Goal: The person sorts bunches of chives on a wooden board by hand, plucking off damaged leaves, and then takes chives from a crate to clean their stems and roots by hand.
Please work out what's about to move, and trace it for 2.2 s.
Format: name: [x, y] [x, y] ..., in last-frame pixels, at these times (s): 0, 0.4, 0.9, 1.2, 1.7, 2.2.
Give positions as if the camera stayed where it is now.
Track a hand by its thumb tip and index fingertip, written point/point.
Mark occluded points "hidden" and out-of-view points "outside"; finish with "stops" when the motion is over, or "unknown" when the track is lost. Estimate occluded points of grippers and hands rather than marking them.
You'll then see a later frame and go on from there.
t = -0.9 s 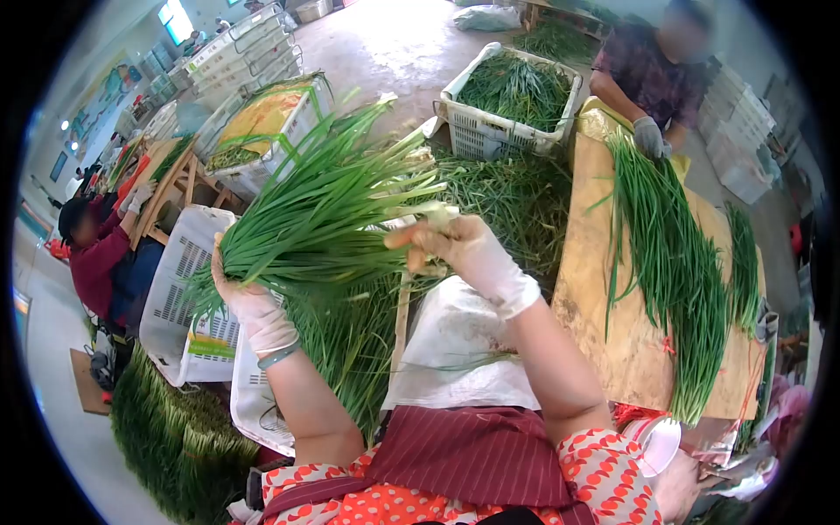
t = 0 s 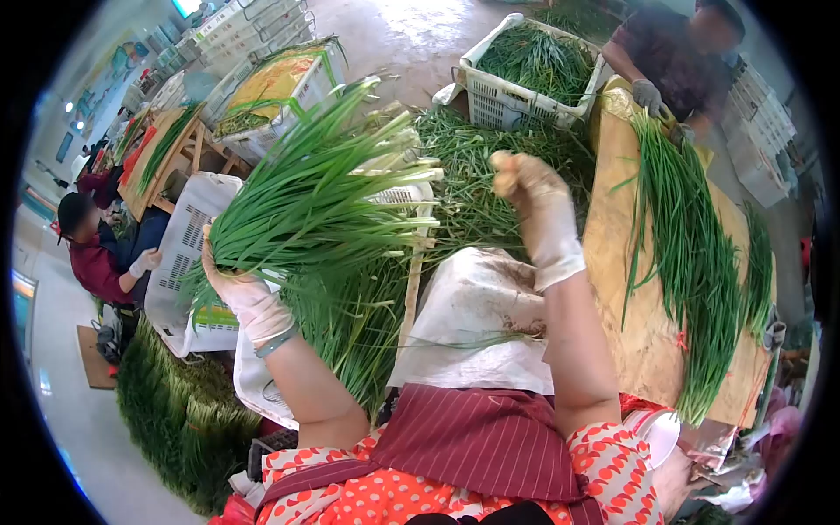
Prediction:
bunch of green chives: [312, 197] [316, 204] [337, 216] [318, 230] [325, 229] [345, 216]
single chive stalk: hidden hidden [446, 168] [510, 159] hidden hidden
left hand: [208, 244]/[208, 225] [208, 251]/[210, 233] [229, 247]/[233, 225] [217, 261]/[218, 246] [219, 253]/[222, 236] [226, 237]/[228, 224]
right hand: [507, 163]/[494, 159] [441, 197]/[436, 186] [522, 153]/[516, 152] [604, 138]/[605, 131] [439, 226]/[432, 212] [469, 182]/[453, 196]

